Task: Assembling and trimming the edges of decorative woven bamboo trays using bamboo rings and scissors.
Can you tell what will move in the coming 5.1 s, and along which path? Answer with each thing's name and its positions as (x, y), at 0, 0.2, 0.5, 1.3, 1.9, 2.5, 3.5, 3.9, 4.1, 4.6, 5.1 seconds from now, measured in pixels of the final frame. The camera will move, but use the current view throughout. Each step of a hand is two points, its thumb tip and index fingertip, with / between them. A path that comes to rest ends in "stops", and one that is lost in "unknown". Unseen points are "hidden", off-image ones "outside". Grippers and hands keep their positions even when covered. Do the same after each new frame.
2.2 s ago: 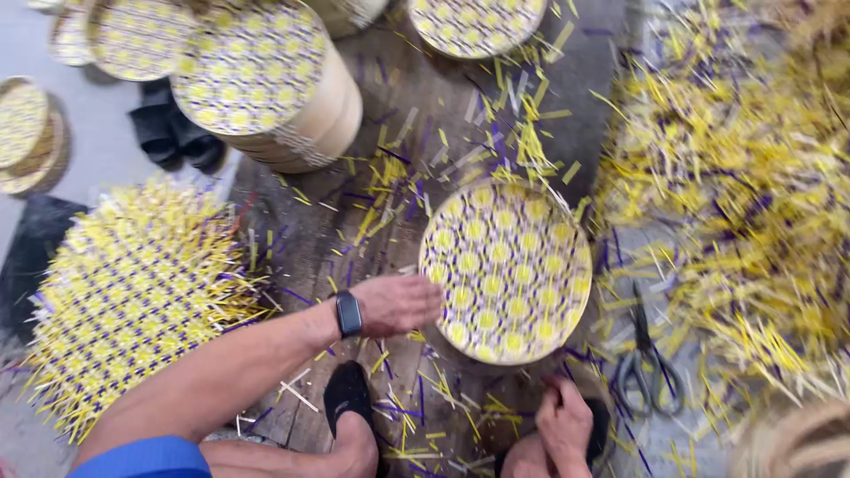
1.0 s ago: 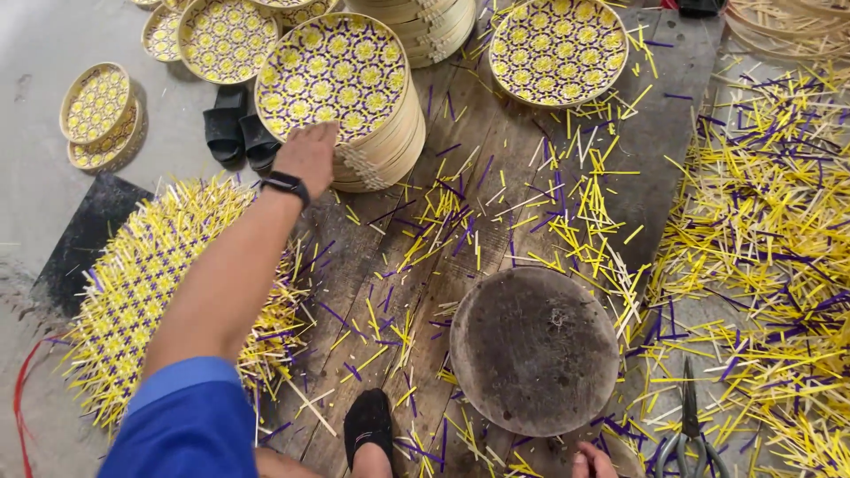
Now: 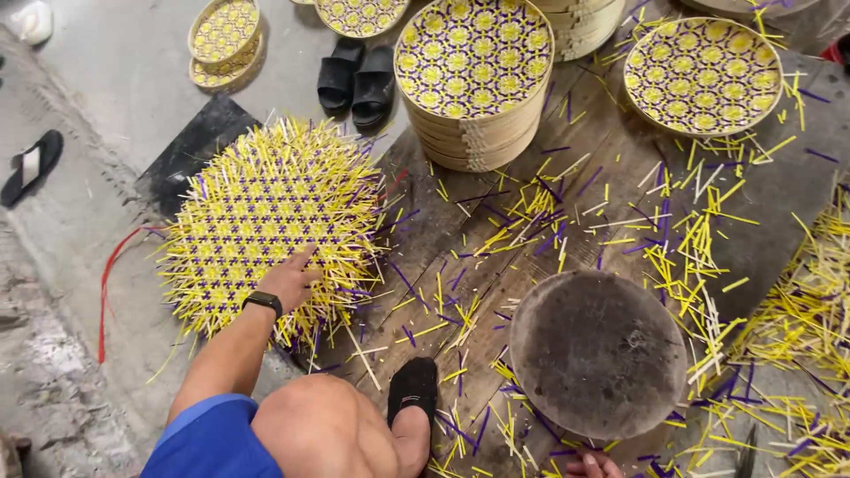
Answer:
yellow and purple woven mat: (270, 228) (276, 224) (280, 221) (602, 384) (609, 373) (601, 368) (608, 349) (615, 354) (616, 351) (597, 352) (597, 352)
bamboo ring: hidden hidden hidden hidden hidden hidden outside outside outside outside (706, 449)
left hand: (311, 295)/(324, 275) (323, 299)/(330, 282) (299, 258)/(297, 254) (524, 455)/(548, 446) (545, 388)/(558, 332) (542, 381)/(550, 342) (535, 425)/(605, 374) (546, 424)/(616, 379) (560, 423)/(627, 373) outside (641, 299)/(631, 322)
right hand: (588, 453)/(581, 450) (593, 445)/(585, 446) (594, 444)/(585, 443) outside/(646, 450) (647, 455)/(662, 437) (662, 421)/(672, 410) outside outside outside outside outside/(824, 466)

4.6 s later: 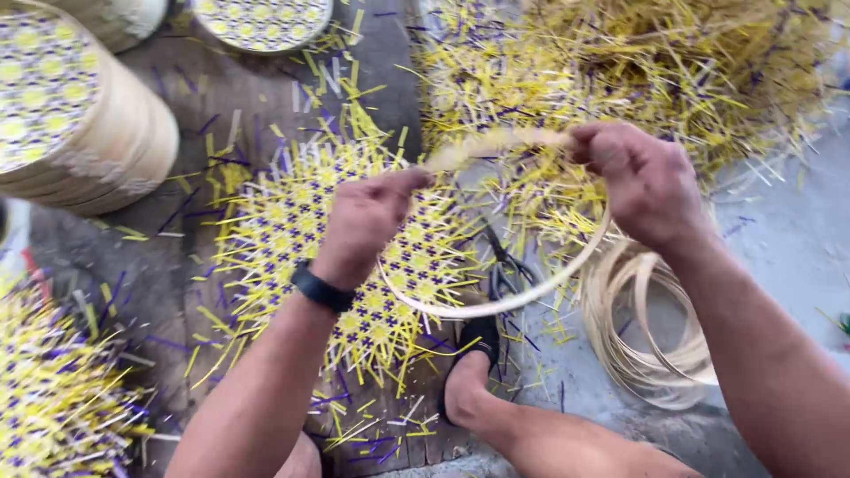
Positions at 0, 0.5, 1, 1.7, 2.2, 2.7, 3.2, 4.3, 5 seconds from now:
yellow and purple woven mat: (339, 252) (339, 252) (339, 252) (339, 252) (339, 252) (339, 252) (339, 252) (336, 281) (330, 269)
bamboo ring: (494, 226) (388, 286) (344, 253) (327, 276) (324, 277) (334, 279) (339, 284) (327, 284) (323, 271)
left hand: (413, 186)/(429, 185) (295, 216)/(303, 239) (243, 231)/(260, 248) (263, 291)/(255, 276) (262, 297)/(256, 289) (269, 299)/(261, 294) (273, 297)/(266, 296) (310, 221)/(314, 222) (319, 229)/(322, 225)
right hand: (584, 161)/(570, 159) (485, 199)/(464, 225) (472, 217)/(448, 230) (407, 260)/(412, 248) (407, 259)/(412, 252) (413, 260)/(417, 254) (421, 261)/(426, 255) (346, 369)/(320, 319) (334, 304)/(326, 289)

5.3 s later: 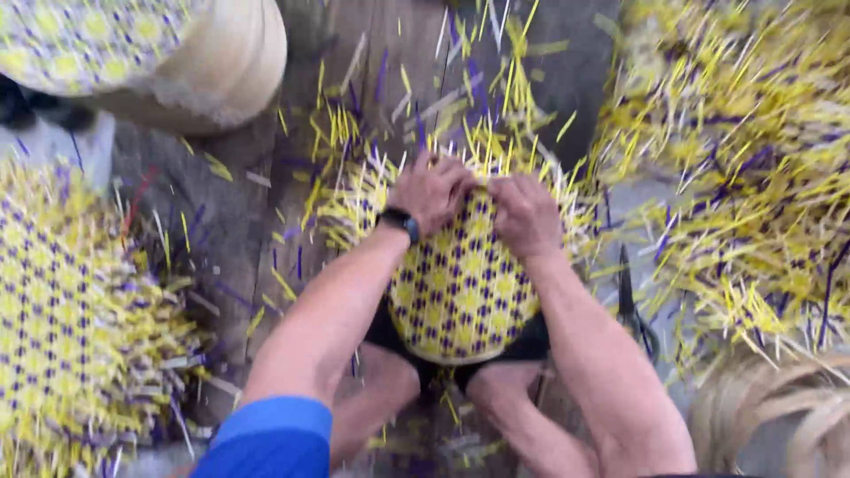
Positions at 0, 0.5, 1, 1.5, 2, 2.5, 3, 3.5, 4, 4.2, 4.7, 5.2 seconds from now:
yellow and purple woven mat: (462, 266) (467, 268) (472, 268) (476, 272) (482, 273) (488, 270) (482, 281) (444, 299) (435, 312) (473, 315) (473, 315) (509, 291)
bamboo ring: (465, 270) (473, 272) (476, 272) (477, 272) (484, 274) (484, 267) (476, 280) (448, 302) (439, 315) (473, 318) (473, 318) (508, 294)
left hand: (469, 185)/(466, 179) (480, 178)/(463, 184) (486, 176)/(472, 175) (524, 192)/(502, 189) (527, 197)/(525, 190) (545, 202)/(519, 199) (535, 205)/(505, 196) (382, 212)/(375, 213) (379, 198)/(380, 206) (350, 199)/(359, 213) (374, 206)/(365, 210) (383, 201)/(407, 214)
right hand: (492, 193)/(490, 187) (532, 215)/(542, 212) (546, 224)/(547, 239) (542, 213)/(546, 220) (552, 233)/(557, 252) (563, 227)/(554, 246) (549, 214)/(538, 233) (403, 205)/(411, 198) (409, 187)/(420, 181) (538, 217)/(541, 193) (684, 359)/(693, 354) (559, 266)/(564, 270)

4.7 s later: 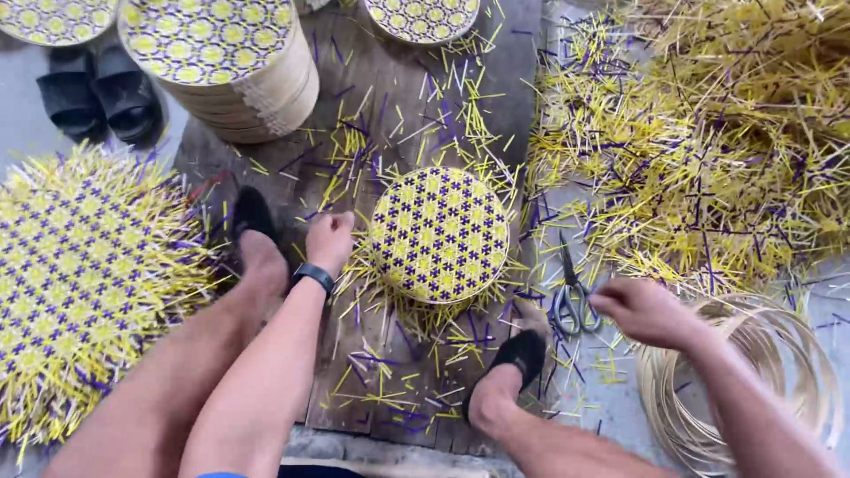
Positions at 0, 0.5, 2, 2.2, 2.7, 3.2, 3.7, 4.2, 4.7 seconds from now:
yellow and purple woven mat: (438, 235) (450, 238) (467, 249) (464, 251) (461, 253) (466, 263) (473, 263) (473, 267) (466, 261)
scissors: (574, 292) (574, 292) (551, 338) (550, 341) (534, 323) (518, 307) (516, 298) (516, 293) (508, 278)
left hand: (352, 216)/(344, 224) (359, 203)/(378, 220) (450, 314)/(454, 238) (456, 313)/(454, 237) (461, 312)/(444, 237) (460, 319)/(455, 243) (452, 325)/(465, 250) (436, 324)/(471, 257) (472, 264)/(411, 240)
right hand: (592, 303)/(602, 306) (499, 253)/(506, 262) (546, 359)/(561, 352) (539, 346)/(552, 351) (517, 323)/(524, 340) (517, 306)/(542, 300) (525, 315)/(538, 304) (523, 302)/(542, 291) (508, 295)/(535, 283)

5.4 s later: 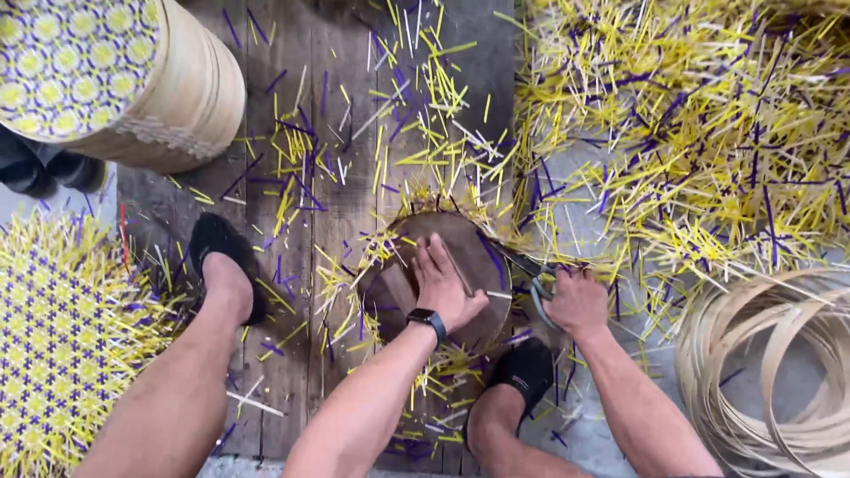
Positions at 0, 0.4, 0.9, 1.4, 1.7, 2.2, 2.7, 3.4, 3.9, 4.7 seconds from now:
scissors: (531, 270) (546, 278) (535, 278) (530, 265) (520, 270) (532, 263) (526, 272) (514, 272) (512, 269) (512, 263)
left hand: (483, 291)/(429, 233) (478, 308)/(444, 236) (468, 324)/(463, 246) (455, 330)/(469, 257) (459, 319)/(459, 254) (454, 311)/(457, 254) (449, 328)/(477, 279) (437, 329)/(474, 296) (430, 340)/(469, 318) (478, 278)/(404, 263)
right hand: (538, 285)/(558, 273) (551, 287)/(567, 273) (545, 283)/(548, 273) (540, 283)/(549, 275) (532, 287)/(547, 271) (533, 287)/(558, 261) (539, 289)/(550, 276) (522, 276)/(542, 247) (531, 272)/(531, 252) (525, 276)/(540, 257)

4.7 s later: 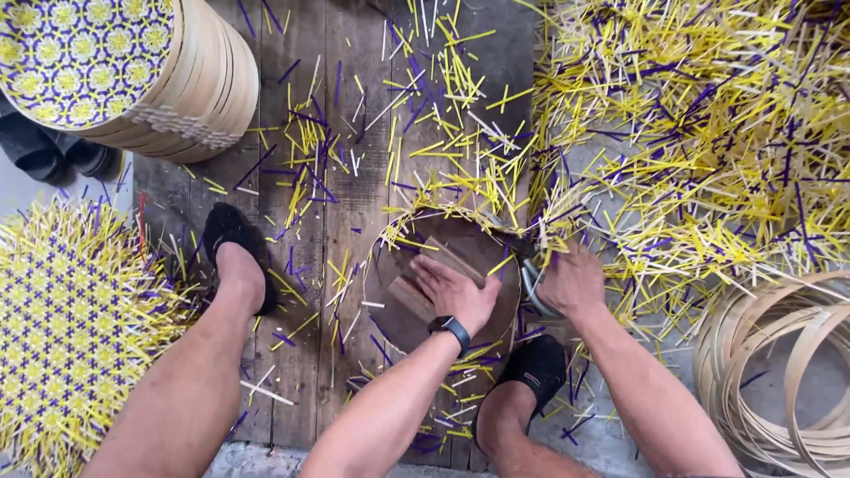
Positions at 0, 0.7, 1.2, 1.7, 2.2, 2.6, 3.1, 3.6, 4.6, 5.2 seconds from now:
scissors: (529, 263) (565, 266) (547, 291) (547, 288) (538, 277) (587, 288) (624, 333) (703, 275) (750, 162) (605, 358)
bunch of bamboo trimmings: (560, 223) (560, 223) (536, 251) (558, 238) (554, 227) (636, 255) (633, 254) (649, 244) (796, 147) hidden
left hand: (493, 277)/(418, 259) (492, 313)/(434, 257) (490, 319)/(440, 255) (481, 335)/(453, 258) (459, 344)/(462, 264) (441, 343)/(465, 272) (450, 333)/(468, 273) (451, 337)/(468, 280) (443, 339)/(458, 283) (453, 335)/(463, 272)
right hand: (541, 277)/(558, 258) (573, 278)/(581, 265) (547, 293)/(573, 269) (556, 278)/(553, 252) (549, 273)/(558, 257) (582, 281)/(600, 279) (619, 350)/(612, 346) (718, 288)/(748, 287) (695, 192)/(716, 198) (606, 378)/(623, 367)

